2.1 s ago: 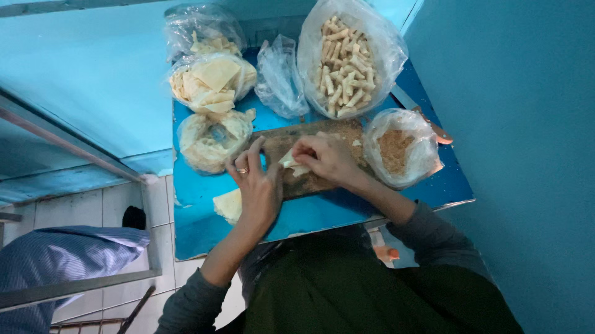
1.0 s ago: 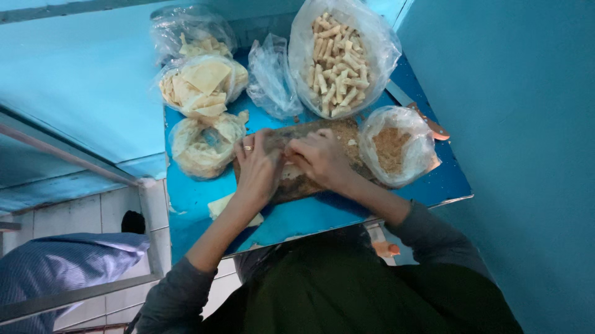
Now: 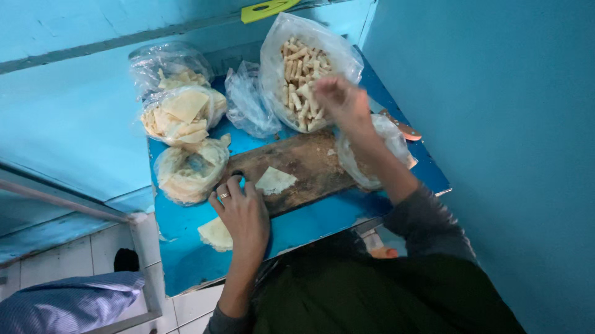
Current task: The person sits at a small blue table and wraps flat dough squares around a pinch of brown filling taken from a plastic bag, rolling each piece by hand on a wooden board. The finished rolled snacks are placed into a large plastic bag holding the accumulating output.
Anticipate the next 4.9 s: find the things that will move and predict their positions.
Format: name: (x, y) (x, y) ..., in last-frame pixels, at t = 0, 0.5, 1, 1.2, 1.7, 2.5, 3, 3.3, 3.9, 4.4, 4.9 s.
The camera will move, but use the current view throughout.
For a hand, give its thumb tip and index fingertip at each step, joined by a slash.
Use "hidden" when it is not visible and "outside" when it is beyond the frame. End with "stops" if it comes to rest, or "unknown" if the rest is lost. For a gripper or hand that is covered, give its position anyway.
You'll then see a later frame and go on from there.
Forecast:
flat dough wrapper: (275, 181) (275, 181) (275, 181) (275, 181) (275, 181) (277, 178) (275, 177) (269, 175) stops
left hand: (259, 192)/(251, 187) (257, 190)/(250, 186) (257, 191)/(247, 187) (260, 192)/(251, 187) (265, 187)/(261, 185) (273, 181)/(269, 173) (272, 184)/(271, 176) (273, 189)/(270, 180) (267, 185)/(267, 174) (270, 178)/(267, 167) (267, 184)/(267, 176)
right hand: (317, 98)/(318, 86) (359, 161)/(358, 150) (360, 152)/(369, 141) (308, 167)/(317, 156) (290, 182)/(277, 172) (294, 177)/(294, 155) (291, 174)/(289, 154) (285, 179)/(282, 166) (278, 179)/(275, 168) (276, 173)/(273, 160) (275, 176)/(276, 167)

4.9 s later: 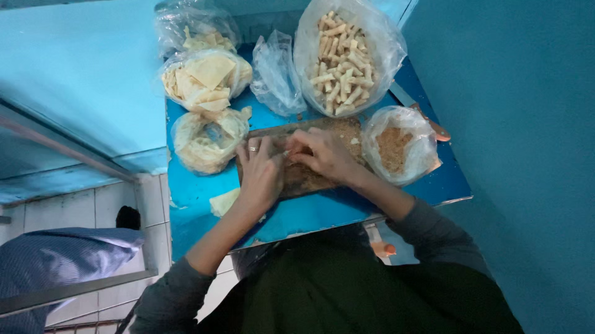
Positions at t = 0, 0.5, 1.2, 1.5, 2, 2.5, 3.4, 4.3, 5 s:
flat dough wrapper: (286, 154) (287, 155) (287, 158) (287, 154) (286, 166) (289, 165) (286, 158) (288, 158) hidden
left hand: (281, 165)/(282, 157) (283, 166)/(281, 164) (283, 166)/(285, 160) (283, 161)/(282, 153) (282, 169)/(281, 164) (285, 176)/(285, 167) (275, 141)/(269, 124) (252, 189)/(244, 180) (221, 203)/(210, 196)
right hand: (291, 159)/(293, 149) (293, 155)/(295, 146) (292, 156)/(293, 148) (294, 162)/(294, 155) (294, 170)/(297, 157) (294, 166)/(297, 158) (290, 146)/(290, 140) (298, 163)/(287, 148) (363, 75)/(360, 55)

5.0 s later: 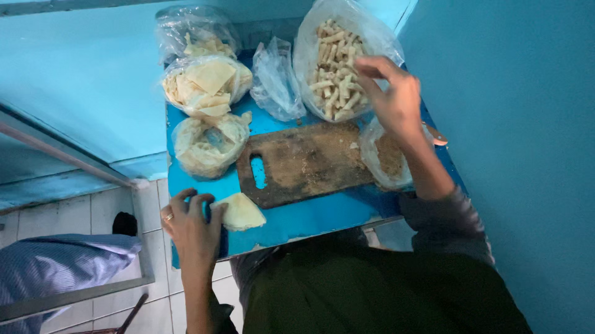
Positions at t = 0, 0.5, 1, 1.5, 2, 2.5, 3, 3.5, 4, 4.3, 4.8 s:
small stack of dough wrappers: (240, 212) (254, 217) (335, 134) (341, 142) (290, 179) (302, 179) (298, 185) (295, 186) (243, 197) (256, 200) (279, 198)
flat dough wrapper: hidden hidden hidden hidden hidden hidden hidden hidden (327, 140) (287, 165) (291, 163)
left hand: (221, 208)/(210, 201) (241, 215)/(236, 205) (234, 210)/(217, 190) (244, 205)/(233, 190) (270, 186)/(285, 182) (298, 193)/(295, 176) (295, 195)/(297, 188) (297, 196)/(298, 188) (235, 208)/(244, 201) (254, 208)/(256, 197) (277, 205)/(282, 202)
right hand: (361, 81)/(358, 62) (256, 227)/(239, 184) (342, 143)/(342, 121) (342, 148)/(345, 124) (299, 185)/(304, 160) (310, 185)/(312, 163) (315, 185)/(319, 169) (316, 184)/(321, 168) (330, 155)/(334, 149) (306, 173)/(300, 158) (300, 193)/(300, 183)

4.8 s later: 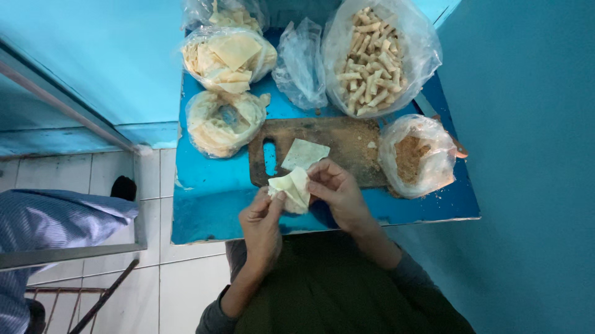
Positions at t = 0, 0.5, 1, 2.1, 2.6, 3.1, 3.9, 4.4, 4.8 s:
small stack of dough wrappers: (290, 189) (258, 192) (249, 196) (239, 199) stops
flat dough wrapper: hidden (349, 142) (310, 165) stops
left hand: (282, 195)/(288, 193) (246, 197)/(240, 188) (244, 203)/(241, 185) (329, 189)/(310, 162) (326, 195)/(308, 166) (320, 197)/(302, 172) (310, 203)/(292, 178) (275, 191)/(265, 182) (282, 179)/(274, 173)
right hand: (308, 186)/(309, 176) (347, 151)/(352, 143) (311, 188)/(305, 181) (273, 121)/(261, 126) (306, 134)/(289, 143) (327, 168)/(308, 147) (418, 160)/(424, 140) (390, 173)/(395, 153) (358, 164)/(367, 149)

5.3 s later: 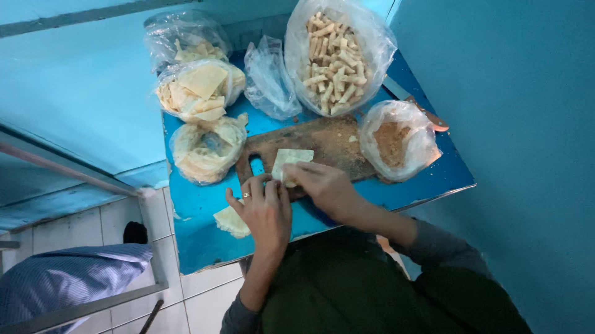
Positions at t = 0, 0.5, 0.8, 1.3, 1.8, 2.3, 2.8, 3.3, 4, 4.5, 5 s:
left hand: (281, 186)/(277, 185) (291, 184)/(289, 180) (287, 182)/(288, 175) (287, 186)/(289, 179) (291, 185)/(289, 181) (283, 185)/(284, 178) (287, 175)/(282, 171) (283, 177)/(279, 175) (281, 170)/(277, 164) (283, 171)/(282, 167) (285, 172)/(282, 167)
right hand: (300, 188)/(288, 169) (314, 171)/(311, 151) (312, 173)/(307, 148) (305, 176)/(308, 157) (304, 178)/(305, 167) (308, 183)/(300, 162) (292, 167)/(289, 155) (295, 174)/(294, 167) (293, 170)/(295, 162) (294, 161)/(290, 148) (292, 168)/(292, 155)

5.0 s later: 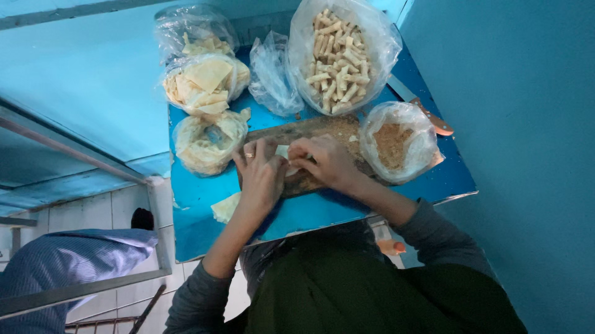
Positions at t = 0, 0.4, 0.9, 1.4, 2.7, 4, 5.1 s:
left hand: (286, 168)/(284, 164) (283, 169)/(282, 160) (278, 160)/(277, 150) (281, 166)/(269, 149) (268, 176)/(257, 168) (283, 170)/(279, 169) (283, 175)/(279, 164)
right hand: (293, 165)/(293, 152) (292, 163)/(295, 158) (288, 159)/(287, 147) (286, 134)/(285, 126) (387, 165)/(391, 154) (303, 156)/(302, 141) (298, 164)/(292, 154)

